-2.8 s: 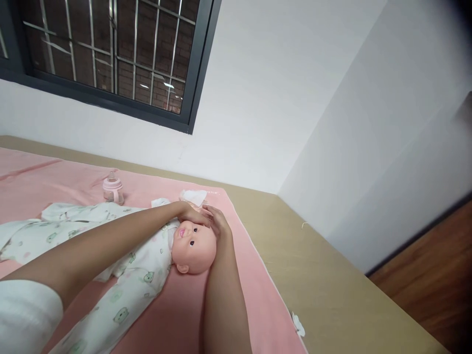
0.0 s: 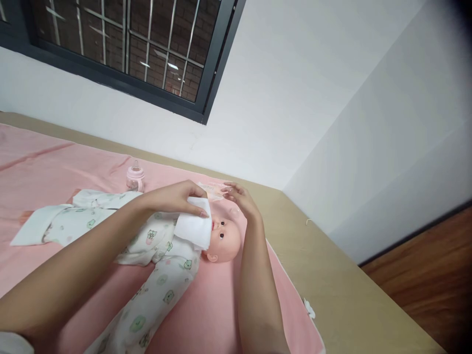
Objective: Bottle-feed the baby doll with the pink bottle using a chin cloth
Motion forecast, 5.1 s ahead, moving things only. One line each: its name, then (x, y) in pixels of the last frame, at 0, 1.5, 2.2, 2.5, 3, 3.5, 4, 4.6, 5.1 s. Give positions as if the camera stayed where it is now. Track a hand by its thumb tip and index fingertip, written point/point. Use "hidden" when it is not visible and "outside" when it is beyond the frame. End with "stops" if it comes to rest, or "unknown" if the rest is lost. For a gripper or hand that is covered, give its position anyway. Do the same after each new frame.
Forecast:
white cloth: (195, 224) (200, 223) (203, 221) (203, 227) (205, 225) (202, 223) (204, 230) (199, 232) (200, 224)
left hand: (207, 215)/(196, 212) (203, 216)/(207, 217) (206, 213)/(212, 215) (207, 222)/(213, 225) (213, 220)/(213, 223) (207, 215)/(212, 218) (202, 227)/(204, 229) (203, 224)/(205, 227) (202, 217)/(206, 219)
right hand: (227, 189)/(224, 185) (220, 207)/(220, 204) stops

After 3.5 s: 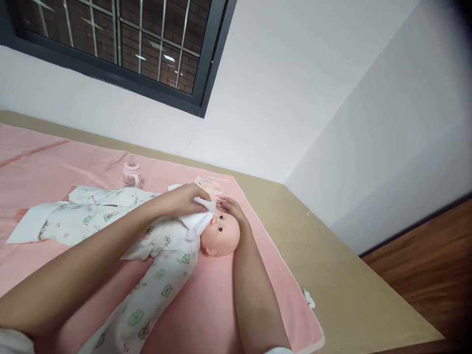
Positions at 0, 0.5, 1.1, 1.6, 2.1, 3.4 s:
white cloth: (200, 217) (202, 224) (198, 226) (199, 218) (200, 214) (200, 204)
left hand: (204, 208)/(210, 211) (200, 221)/(202, 223) (201, 218)/(203, 221) (201, 211)/(205, 214) (204, 209)/(209, 210) (191, 194)/(206, 194)
right hand: (221, 201)/(220, 198) (221, 201)/(220, 198) (221, 201)/(220, 198) (221, 201)/(220, 199) (221, 201)/(220, 198) (226, 187)/(224, 184)

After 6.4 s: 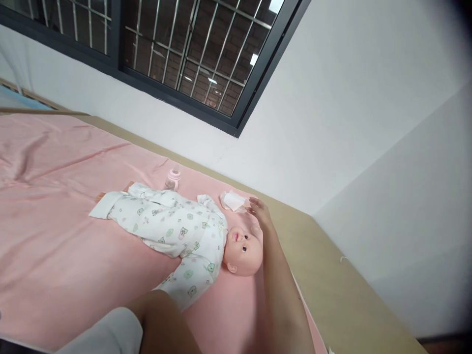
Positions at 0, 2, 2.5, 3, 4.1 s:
pink baby bottle: (173, 180) (174, 177) (176, 179) (179, 176) (226, 195)
clear bottle cap: hidden hidden hidden (266, 202) (236, 177)

